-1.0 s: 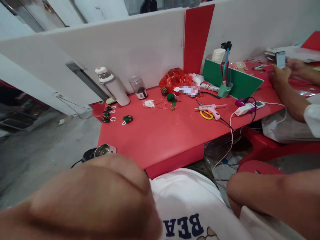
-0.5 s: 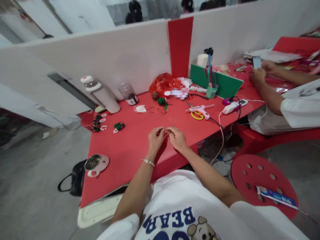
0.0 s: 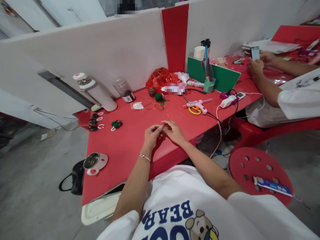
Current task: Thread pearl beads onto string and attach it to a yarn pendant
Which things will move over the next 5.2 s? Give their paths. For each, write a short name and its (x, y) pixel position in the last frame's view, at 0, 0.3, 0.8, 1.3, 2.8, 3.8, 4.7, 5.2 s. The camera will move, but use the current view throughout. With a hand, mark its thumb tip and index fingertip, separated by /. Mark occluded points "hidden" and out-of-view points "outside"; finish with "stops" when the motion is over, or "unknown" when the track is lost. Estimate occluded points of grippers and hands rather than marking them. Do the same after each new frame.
smartphone on a black stand: (174, 88) (174, 88) (174, 88) (174, 88) (174, 88) (174, 83) (176, 61) (171, 69)
left hand: (163, 126)/(162, 128) (160, 124)/(160, 130) (161, 126)/(161, 129) (158, 125)/(161, 131) (154, 105)/(157, 112) stops
right hand: (162, 128)/(160, 123) (160, 128)/(159, 127) (162, 126)/(162, 131) (159, 128)/(161, 132) (172, 94)/(174, 85) (174, 88)/(177, 76) (169, 61)/(185, 50) (164, 73)/(173, 62)

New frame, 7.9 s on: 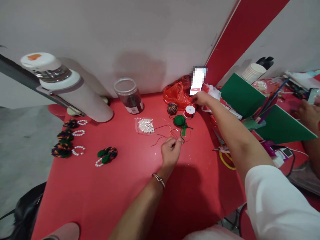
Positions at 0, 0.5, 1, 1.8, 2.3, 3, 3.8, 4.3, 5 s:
white spool of red thread: (190, 111) (190, 111) (191, 104) (209, 106) stops
multicolored yarn ball: (173, 108) (173, 108) (173, 108) (173, 108) (168, 109) (164, 96) stops
thin red string: (171, 137) (172, 137) (171, 137) (171, 137) (169, 136) (170, 136) (174, 139) (177, 147) (177, 141)
pink glue gun: (235, 154) (235, 154) (235, 154) (235, 154) (235, 154) (235, 154) (235, 154) (235, 154) (242, 148)
left hand: (180, 138)/(178, 150) (180, 138)/(177, 150) (180, 139)/(177, 150) (180, 139)/(177, 150) (176, 136)/(177, 145) (178, 137)/(179, 147) (172, 133)/(173, 141) (168, 133)/(171, 141) (177, 140)/(178, 149)
right hand: (195, 102)/(191, 102) (189, 102)/(189, 103) (191, 106)/(188, 97) (194, 99)/(195, 96) (167, 114)/(166, 102) (161, 101)/(163, 87) (179, 140)/(174, 138) (188, 157)/(182, 152) (251, 162)/(250, 152)

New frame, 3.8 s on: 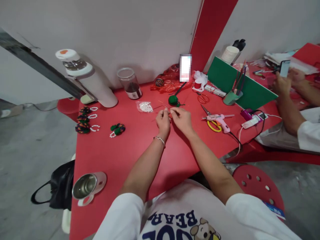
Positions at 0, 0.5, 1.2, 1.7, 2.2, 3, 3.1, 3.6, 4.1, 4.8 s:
green yarn ball: (173, 101) (173, 101) (173, 101) (173, 101) (173, 101) (173, 100) (172, 101) (165, 114) (158, 114) (154, 114)
thin red string: (169, 112) (171, 117) (172, 114) (171, 114) (170, 115) (164, 113) (164, 113) (166, 123) (166, 121) (170, 116)
pink glue gun: (219, 121) (219, 121) (224, 115) (221, 110) stops
yellow-handled scissors: (211, 121) (211, 121) (211, 121) (211, 121) (207, 118) (205, 122) stops
left hand: (167, 108)/(169, 115) (164, 108)/(167, 115) (172, 113)/(173, 120) (172, 113)/(174, 120) (166, 116)/(167, 124) (162, 113)/(165, 120) (162, 112)/(164, 119) (166, 113)/(165, 111) (153, 109)/(159, 112) (147, 108)/(156, 113)
right hand: (172, 111)/(169, 111) (180, 123)/(176, 121) (230, 123)/(230, 117) (227, 116)/(226, 111) (209, 125)/(207, 121) (170, 104)/(175, 94) (171, 105)/(173, 95) (164, 120)/(167, 109) (166, 122)/(163, 116) (186, 106)/(188, 100)

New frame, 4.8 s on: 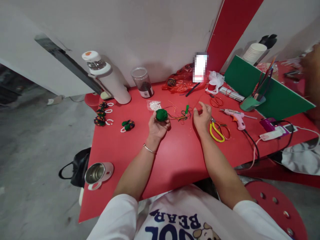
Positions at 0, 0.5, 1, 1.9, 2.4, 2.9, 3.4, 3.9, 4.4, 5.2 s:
green yarn ball: (162, 115) (156, 110) (172, 120) (165, 115) (177, 114) (188, 109) (182, 99) (176, 91) (177, 94) (177, 94)
thin red string: (178, 117) (168, 117) (177, 118) (175, 122) (174, 128) (178, 124) (176, 120) (173, 120) (173, 114) (182, 118)
left hand: (155, 108)/(163, 114) (155, 106)/(157, 109) (175, 119)/(174, 115) (169, 116)/(166, 111) (172, 115)/(174, 121) (181, 121)/(178, 124) (175, 116)/(175, 119) (173, 115)/(174, 120) (174, 117)/(175, 118) (177, 112)/(176, 120)
right hand: (196, 109)/(198, 102) (172, 121)/(170, 124) (176, 116)/(174, 118) (176, 116)/(176, 119) (173, 119)/(176, 108) (182, 112)/(189, 103) (178, 103)/(181, 93) (176, 95)/(176, 83) (179, 115)/(174, 113) (192, 103)/(190, 103)

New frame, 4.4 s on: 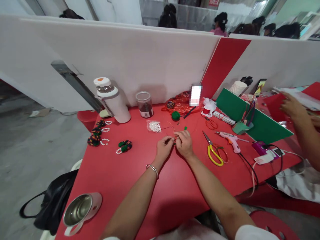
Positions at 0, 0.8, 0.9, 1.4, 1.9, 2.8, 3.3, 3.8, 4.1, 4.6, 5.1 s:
thin red string: (174, 137) (181, 141) (183, 141) (179, 141) stops
left hand: (174, 139)/(175, 140) (177, 134)/(175, 141) (180, 137)/(178, 143) (204, 177)/(192, 151) (216, 207)/(205, 173) (221, 216)/(231, 220) (223, 199)/(209, 183) (215, 176)/(204, 149) (216, 192)/(203, 163) (199, 183)/(192, 163) (190, 170)/(185, 164)
right hand: (178, 137)/(173, 135) (191, 126)/(188, 125) (193, 125)/(190, 125) (190, 126)/(187, 127) (188, 127)/(186, 129) (186, 130)/(184, 132) (187, 129)/(185, 131) unknown

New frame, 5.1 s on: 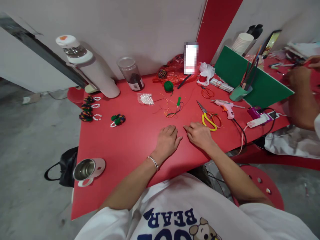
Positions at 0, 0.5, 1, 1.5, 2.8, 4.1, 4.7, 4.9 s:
thin red string: (172, 112) (172, 112) (172, 112) (172, 112) (172, 112) (172, 112) (161, 109) (162, 110)
left hand: (182, 136)/(179, 132) (185, 135)/(182, 131) (183, 136)/(181, 130) (180, 133)/(177, 126) (195, 160)/(195, 149) (190, 139)/(187, 143) (154, 113)/(156, 112) (154, 112)/(156, 113)
right hand: (187, 130)/(184, 127) (185, 129)/(184, 128) (185, 130)/(183, 130) (184, 130)/(183, 130) (187, 127)/(192, 130) (182, 106)/(183, 111) (165, 110)/(166, 110) (168, 110)/(167, 111)

